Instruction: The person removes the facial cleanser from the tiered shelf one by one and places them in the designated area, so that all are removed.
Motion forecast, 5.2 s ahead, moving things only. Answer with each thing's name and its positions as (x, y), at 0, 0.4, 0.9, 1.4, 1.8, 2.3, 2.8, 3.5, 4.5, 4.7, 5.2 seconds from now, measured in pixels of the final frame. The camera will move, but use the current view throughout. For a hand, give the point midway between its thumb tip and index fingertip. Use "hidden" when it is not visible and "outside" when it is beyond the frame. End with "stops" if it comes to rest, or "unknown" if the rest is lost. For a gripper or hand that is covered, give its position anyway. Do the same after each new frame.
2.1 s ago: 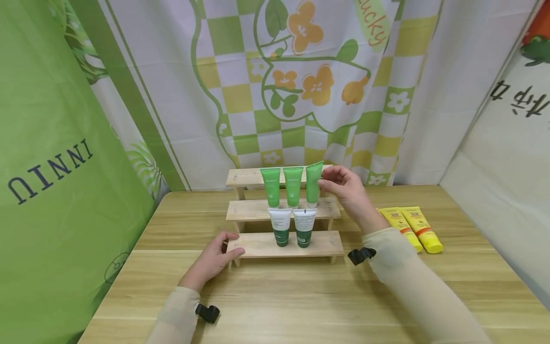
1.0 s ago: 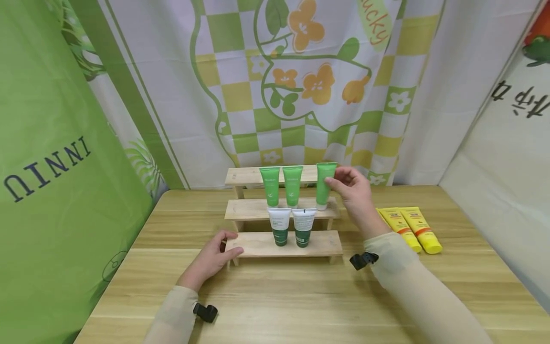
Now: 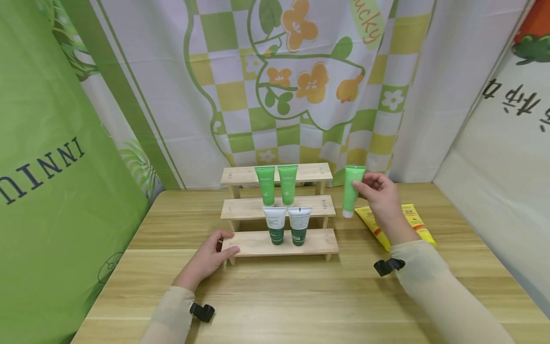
light green tube with white cap: (352, 189) (362, 204) (363, 215) (367, 215) (362, 226) stops
light green tube with white cap: (288, 183) (288, 183) (288, 183) (288, 183) (288, 183) (288, 183) (288, 183) (288, 183) (293, 182) (300, 182) (327, 186)
right hand: (360, 181) (365, 194) (365, 202) (367, 203) (370, 203) (364, 201) (342, 194) (302, 178) (301, 174) (308, 172) (336, 175)

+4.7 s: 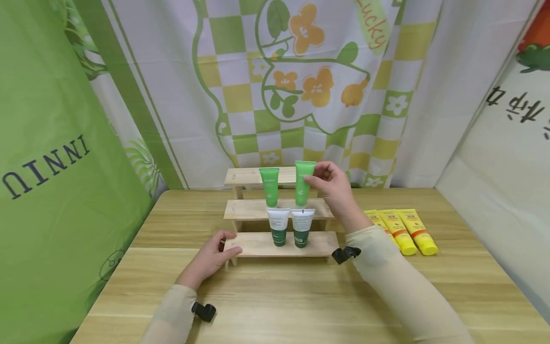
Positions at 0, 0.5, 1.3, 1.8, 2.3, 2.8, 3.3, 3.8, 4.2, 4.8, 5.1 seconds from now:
light green tube with white cap: (303, 183) (330, 188) (356, 201) (359, 212) (360, 221) (359, 223) (360, 226) (333, 239) stops
right hand: (312, 174) (340, 178) (365, 190) (365, 201) (365, 209) (363, 212) (363, 210) (364, 212) (363, 214) (357, 210) (353, 198)

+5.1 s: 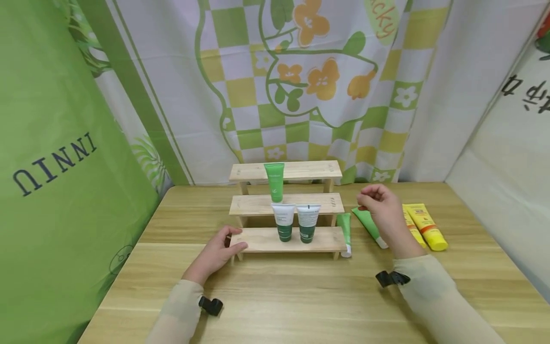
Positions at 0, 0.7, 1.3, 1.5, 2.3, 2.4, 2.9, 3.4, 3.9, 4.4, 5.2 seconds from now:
light green tube with white cap: (276, 182) (276, 182) (276, 182) (276, 182) (267, 233) stops
right hand: (360, 194) (301, 177) (282, 177) (283, 177) (281, 178) (279, 182) (281, 193) (302, 188) (317, 205) (318, 214) (317, 215)

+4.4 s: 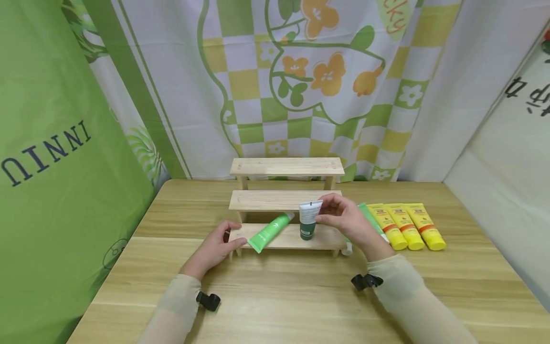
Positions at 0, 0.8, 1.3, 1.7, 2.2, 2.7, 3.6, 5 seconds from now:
white and dark green tube: (308, 220) (311, 222) (338, 225) (374, 227) (426, 251) (459, 278) (466, 285) (480, 291)
right hand: (319, 212) (319, 213) (346, 215) (380, 219) (431, 238) (453, 256) (457, 259) (297, 239)

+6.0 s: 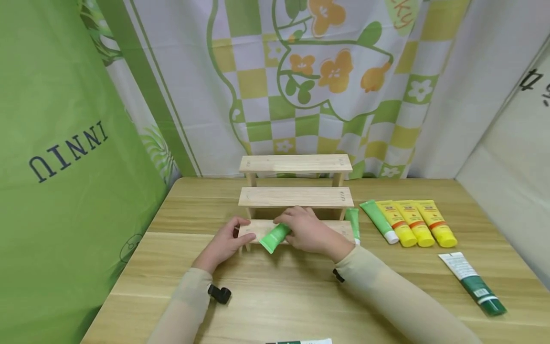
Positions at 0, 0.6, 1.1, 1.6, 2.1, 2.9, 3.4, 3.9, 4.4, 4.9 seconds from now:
light green tube with white cap: (278, 234) (287, 232) (312, 222) (349, 224) (404, 242) (490, 301) (512, 310) stops
right hand: (283, 230) (292, 233) (313, 222) (346, 221) (392, 231) (446, 267) (459, 269) (396, 269) (309, 323) (296, 342)

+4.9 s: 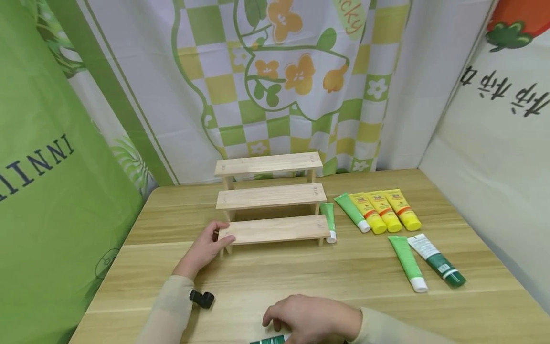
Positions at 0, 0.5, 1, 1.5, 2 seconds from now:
white and dark green tube: (275, 340) (288, 339) (316, 323) (365, 267) (385, 256)
right hand: (277, 335) (278, 339) (311, 315) (361, 252) (382, 242)

